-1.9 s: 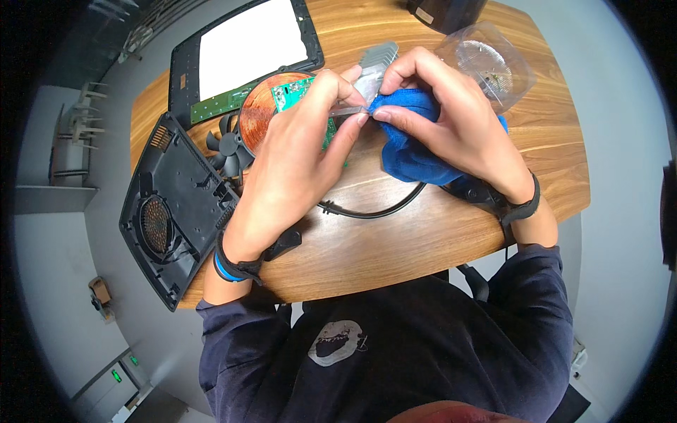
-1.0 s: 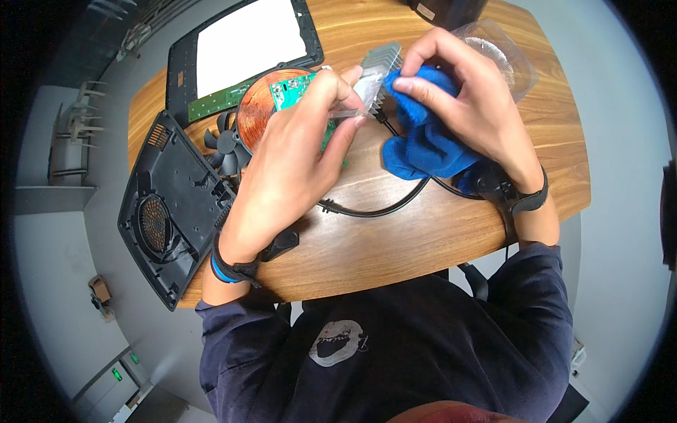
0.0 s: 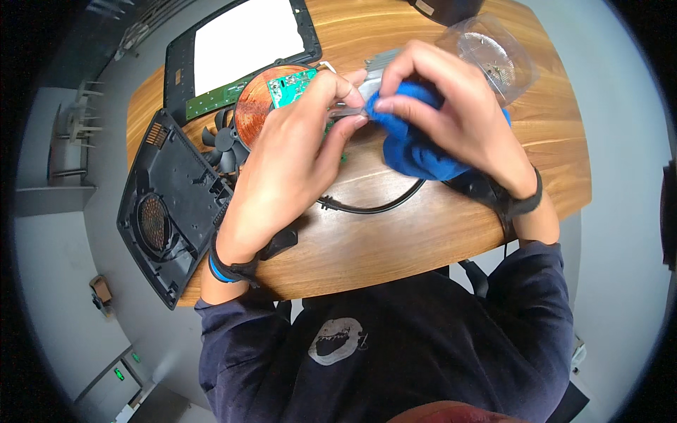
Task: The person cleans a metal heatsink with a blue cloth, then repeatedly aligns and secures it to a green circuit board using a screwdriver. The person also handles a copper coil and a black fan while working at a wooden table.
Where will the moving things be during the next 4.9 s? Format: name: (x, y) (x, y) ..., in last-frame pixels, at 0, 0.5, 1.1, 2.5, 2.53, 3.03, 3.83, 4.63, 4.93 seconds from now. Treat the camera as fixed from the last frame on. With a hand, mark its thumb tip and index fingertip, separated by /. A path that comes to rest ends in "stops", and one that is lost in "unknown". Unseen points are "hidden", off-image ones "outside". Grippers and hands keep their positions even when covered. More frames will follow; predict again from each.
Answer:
finned metal heatsink: (370, 82) (342, 82) (356, 107) (365, 104) (366, 104) (362, 100) (337, 82) (300, 84) (274, 94)
blue cloth: (421, 140) (430, 123) (419, 122) (423, 146) (424, 144) (423, 148) (425, 157) (447, 133) (464, 114)
left hand: (353, 119)/(347, 102) (337, 90)/(326, 69) (342, 94)/(334, 83) (339, 90)/(328, 95) (339, 90)/(328, 96) (324, 83)/(322, 84) (283, 71)/(284, 69) (254, 57)/(253, 64) (234, 73)/(217, 85)
right hand: (386, 108)/(392, 85) (408, 59)/(402, 39) (411, 78)/(390, 43) (400, 104)/(405, 88) (402, 99)/(408, 83) (410, 110)/(416, 95) (418, 116)/(417, 99) (451, 92)/(445, 77) (463, 71)/(463, 49)

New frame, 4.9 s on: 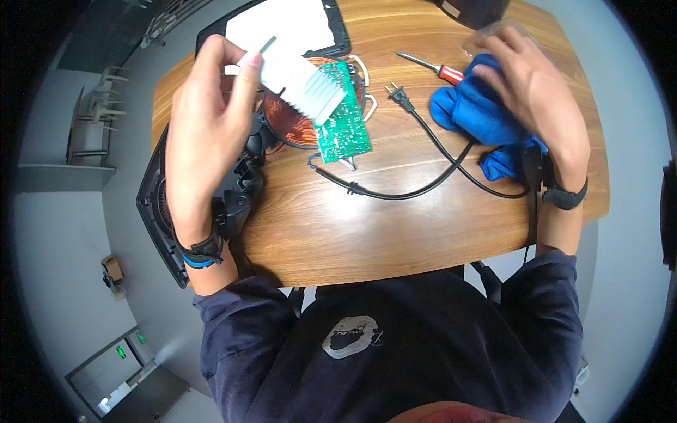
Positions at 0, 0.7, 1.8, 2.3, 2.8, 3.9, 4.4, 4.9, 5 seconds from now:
finned metal heatsink: (299, 82) (292, 119) (418, 89) (464, 82) (452, 85) (438, 82) stops
blue cloth: (482, 114) (530, 110) stops
red-handled screwdriver: (440, 70) (430, 67) (471, 118) (499, 147) (494, 132) (455, 64) (481, 82) stops
green main circuit board: (340, 118) (340, 118) (340, 118) (340, 118) (340, 118) (324, 120) (322, 107) (358, 93) (363, 96)
left hand: (262, 60)/(246, 71) (279, 133)/(266, 111) (398, 104)/(389, 88) (441, 92)/(439, 77) (420, 97)/(430, 75) (325, 162)/(332, 110) (341, 164)/(345, 107) (357, 160)/(374, 97) (355, 162)/(375, 103)
right hand: (481, 70)/(482, 49) (449, 87)/(446, 67) (482, 130)/(480, 116) (501, 156)/(499, 137) (498, 144)/(500, 130) (463, 76)/(463, 56) (369, 131)/(353, 66) (395, 105)/(375, 61) (394, 102)/(382, 69)

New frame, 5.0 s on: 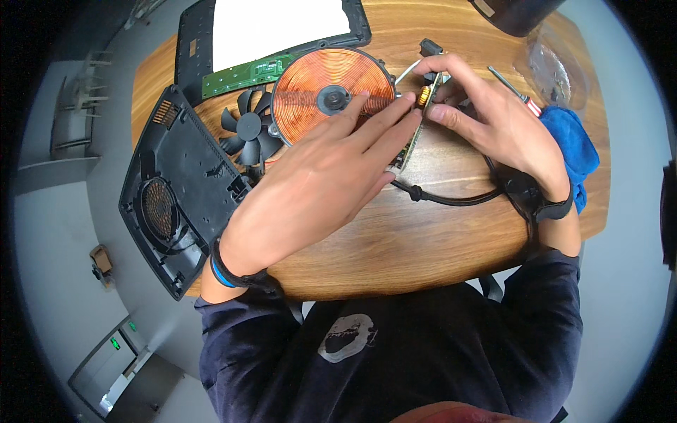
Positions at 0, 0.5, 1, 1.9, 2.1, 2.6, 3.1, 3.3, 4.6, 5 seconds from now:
finned metal heatsink: (478, 93) (478, 93) (478, 93) (478, 93) (475, 75) (488, 84) (489, 94) (489, 91) (506, 88) (507, 92)
green main circuit board: (419, 114) (429, 120) (429, 116) (424, 114) (427, 116) (427, 116) (427, 116) (427, 116) (410, 125) (416, 114)
left hand: (385, 181)/(418, 115) (355, 184)/(363, 139) (352, 183)/(363, 140) unknown
right hand: (434, 113)/(422, 71) (439, 104)/(441, 82) (444, 106)/(429, 55) (465, 93)/(454, 37) (476, 87)/(468, 40) (496, 101)/(486, 56) (492, 110)/(486, 68) (491, 107)/(484, 65) (491, 99)/(497, 60) (491, 103)/(500, 60)

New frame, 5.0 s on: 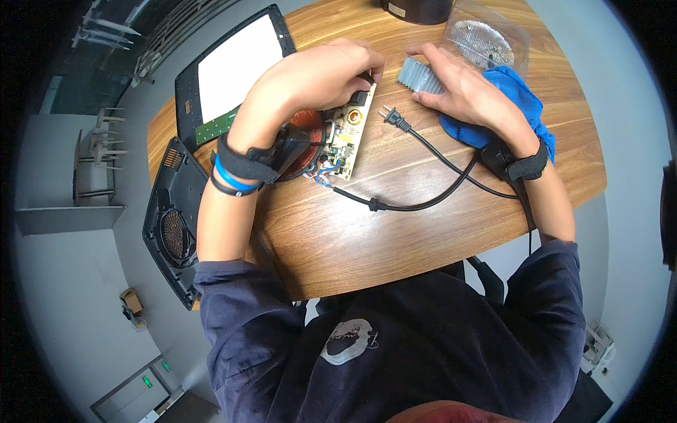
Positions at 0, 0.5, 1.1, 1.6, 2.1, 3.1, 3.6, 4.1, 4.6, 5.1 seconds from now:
finned metal heatsink: (420, 77) (403, 74) (336, 96) (301, 90) (289, 78) (324, 96) (328, 93) (325, 90) (315, 82) (319, 86)
green main circuit board: (348, 125) (328, 126) (328, 134) (328, 140) stops
left hand: (365, 86)/(373, 74) (304, 80)/(318, 67) (301, 101)/(307, 78) (302, 95)/(301, 59) (283, 89)/(280, 53) (310, 113)/(313, 83) (314, 110)/(316, 79) (317, 106)/(315, 76) (311, 95)/(301, 68) (314, 99)/(304, 73)
right hand: (418, 93)/(414, 51) (406, 88)/(394, 48) (365, 106)/(337, 71) (393, 46)/(378, 15) (511, 63)/(499, 51) (501, 63)/(493, 49) (498, 60)/(501, 55) (503, 56)/(508, 52) (491, 50)/(483, 38) (500, 44)/(495, 35)

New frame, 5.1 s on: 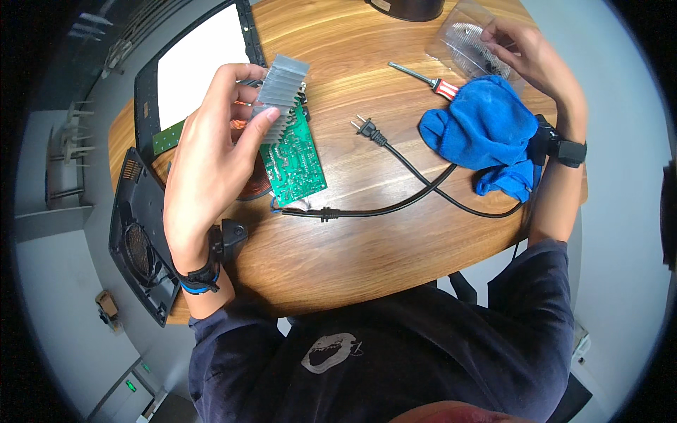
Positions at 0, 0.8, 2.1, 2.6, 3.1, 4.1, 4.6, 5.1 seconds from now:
finned metal heatsink: (279, 97) (282, 98) (278, 86) (297, 81) (292, 91) (327, 80) (332, 74) (344, 100)
left hand: (274, 110)/(264, 78) (278, 112)/(269, 79) (270, 94)/(263, 48) (283, 91)/(279, 53) (283, 95)/(283, 57) (313, 90)/(307, 66) (279, 96)/(274, 72) (276, 110)/(280, 79)
right hand: (493, 49)/(488, 38) (486, 61)/(487, 57) (504, 47)/(505, 40) (472, 73)/(472, 62) (390, 93)/(387, 82) (356, 90)/(338, 53) (340, 76)/(331, 55) (348, 94)/(326, 68)

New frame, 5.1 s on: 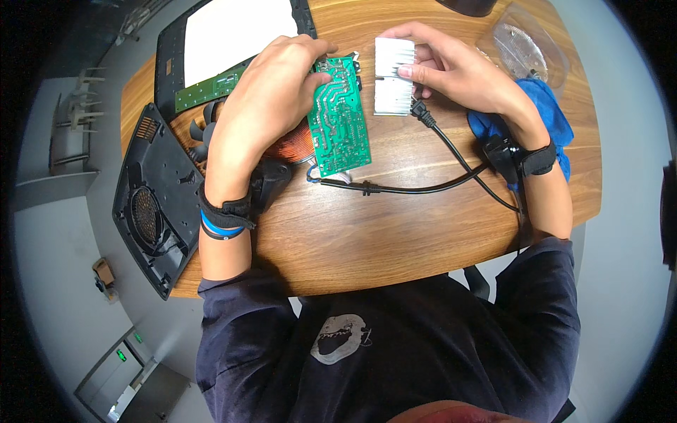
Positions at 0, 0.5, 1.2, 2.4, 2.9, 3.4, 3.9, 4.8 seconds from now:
finned metal heatsink: (395, 76) (394, 73) (403, 53) (397, 54) (414, 45) (416, 66) (405, 56) (402, 65)
green main circuit board: (338, 116) (337, 115) (335, 117) (333, 108) (322, 77) (331, 86) (345, 113) (351, 115)
left hand: (323, 75)/(332, 45) (321, 74)/(333, 50) (320, 73)/(330, 48) (321, 70)/(330, 44) (307, 44)/(308, 16) (317, 44)/(315, 29) (338, 71)/(344, 40) (348, 79)/(360, 44)
right hand: (400, 71)/(379, 42) (402, 65)/(382, 37) (433, 69)/(405, 50) (424, 84)/(403, 45) (426, 52)/(412, 35) (421, 49)/(407, 38) (414, 43)/(398, 21) (418, 58)/(397, 28)

